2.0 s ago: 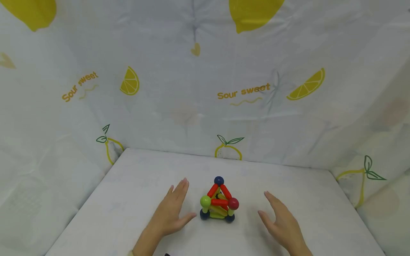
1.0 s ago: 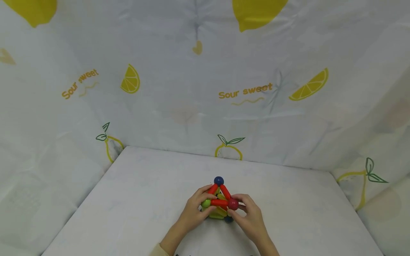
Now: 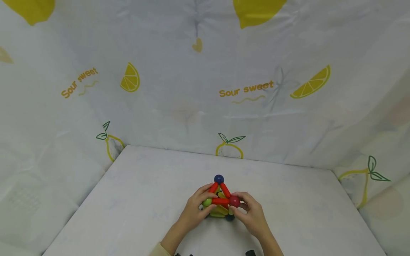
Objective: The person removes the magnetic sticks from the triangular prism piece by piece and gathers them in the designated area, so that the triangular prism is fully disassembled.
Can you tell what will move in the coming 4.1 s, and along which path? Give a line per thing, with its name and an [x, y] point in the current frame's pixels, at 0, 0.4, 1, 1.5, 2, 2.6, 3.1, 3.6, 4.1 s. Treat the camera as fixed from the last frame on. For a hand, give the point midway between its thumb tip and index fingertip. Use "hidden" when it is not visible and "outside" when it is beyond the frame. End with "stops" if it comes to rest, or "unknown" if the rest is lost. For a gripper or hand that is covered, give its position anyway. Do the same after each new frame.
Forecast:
red magnetic ball: [234, 201] [248, 197] [255, 192] [255, 183] stops
right hand: [235, 202] [247, 197] [258, 192] [260, 182] [260, 181] [263, 180] [257, 185] [236, 200] [227, 202]

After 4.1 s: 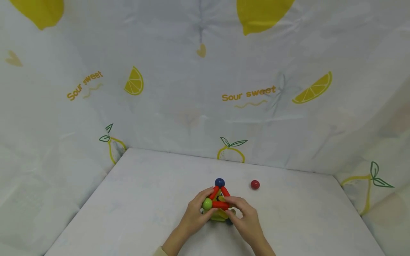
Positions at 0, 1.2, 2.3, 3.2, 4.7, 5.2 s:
short red magnetic stick: [220, 205] [221, 205] [266, 193] stops
right hand: [229, 206] [232, 206] [276, 192] [278, 195] [271, 188] [254, 190]

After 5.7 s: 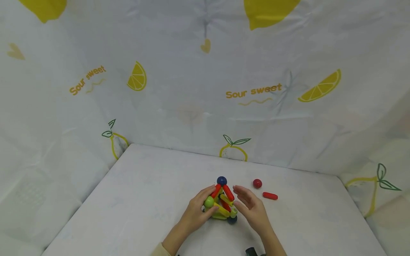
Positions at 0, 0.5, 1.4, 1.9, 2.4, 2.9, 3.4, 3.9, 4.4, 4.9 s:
short red magnetic stick: [229, 193] [228, 193] [233, 190] [236, 190] [266, 191] [275, 196] [273, 200] stops
right hand: [238, 194] [233, 194] [237, 191] [242, 192] [273, 193] [283, 196] [283, 201] [283, 202] [288, 201] [274, 196]

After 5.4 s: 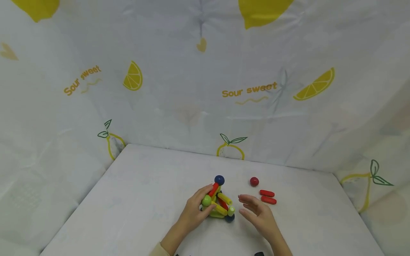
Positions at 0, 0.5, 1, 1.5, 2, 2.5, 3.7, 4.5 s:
short lime green magnetic stick: [231, 211] [231, 211] [232, 210] [238, 205] [264, 199] [270, 204] stops
right hand: [245, 203] [236, 210] [235, 209] [245, 202] [273, 197] [279, 201] [282, 203] [273, 196]

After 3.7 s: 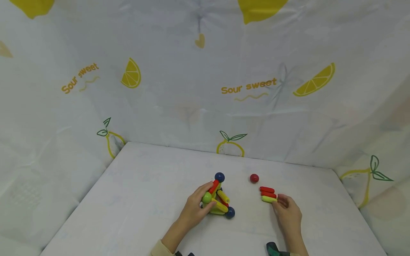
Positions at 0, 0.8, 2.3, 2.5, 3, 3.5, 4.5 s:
magnetic stick prism frame: [218, 199] [219, 199] [217, 199] [217, 199] [215, 199] [211, 203] [211, 202]
long yellow magnetic stick: [224, 196] [224, 196] [226, 196] [228, 195] [231, 196] [254, 192] [294, 193]
dark blue magnetic ball: [220, 177] [220, 177] [220, 177] [220, 177] [219, 178] [223, 185] [225, 187]
left hand: [220, 194] [220, 194] [220, 194] [220, 194] [218, 194] [214, 193] [209, 190]
right hand: [282, 200] [273, 193] [232, 199] [236, 199] [243, 197] [267, 192] [307, 193]

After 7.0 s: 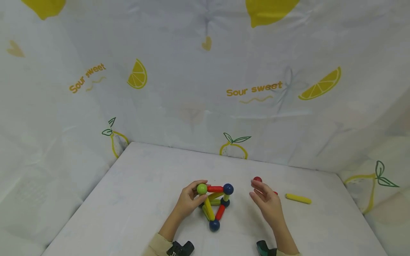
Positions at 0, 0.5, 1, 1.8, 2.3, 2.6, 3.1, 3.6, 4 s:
dark blue magnetic ball: [228, 189] [228, 189] [228, 189] [229, 188] [232, 188] [239, 186] [242, 181] stops
right hand: [256, 188] [232, 190] [231, 189] [232, 188] [236, 187] [243, 185] [247, 180] [246, 177] [246, 177]

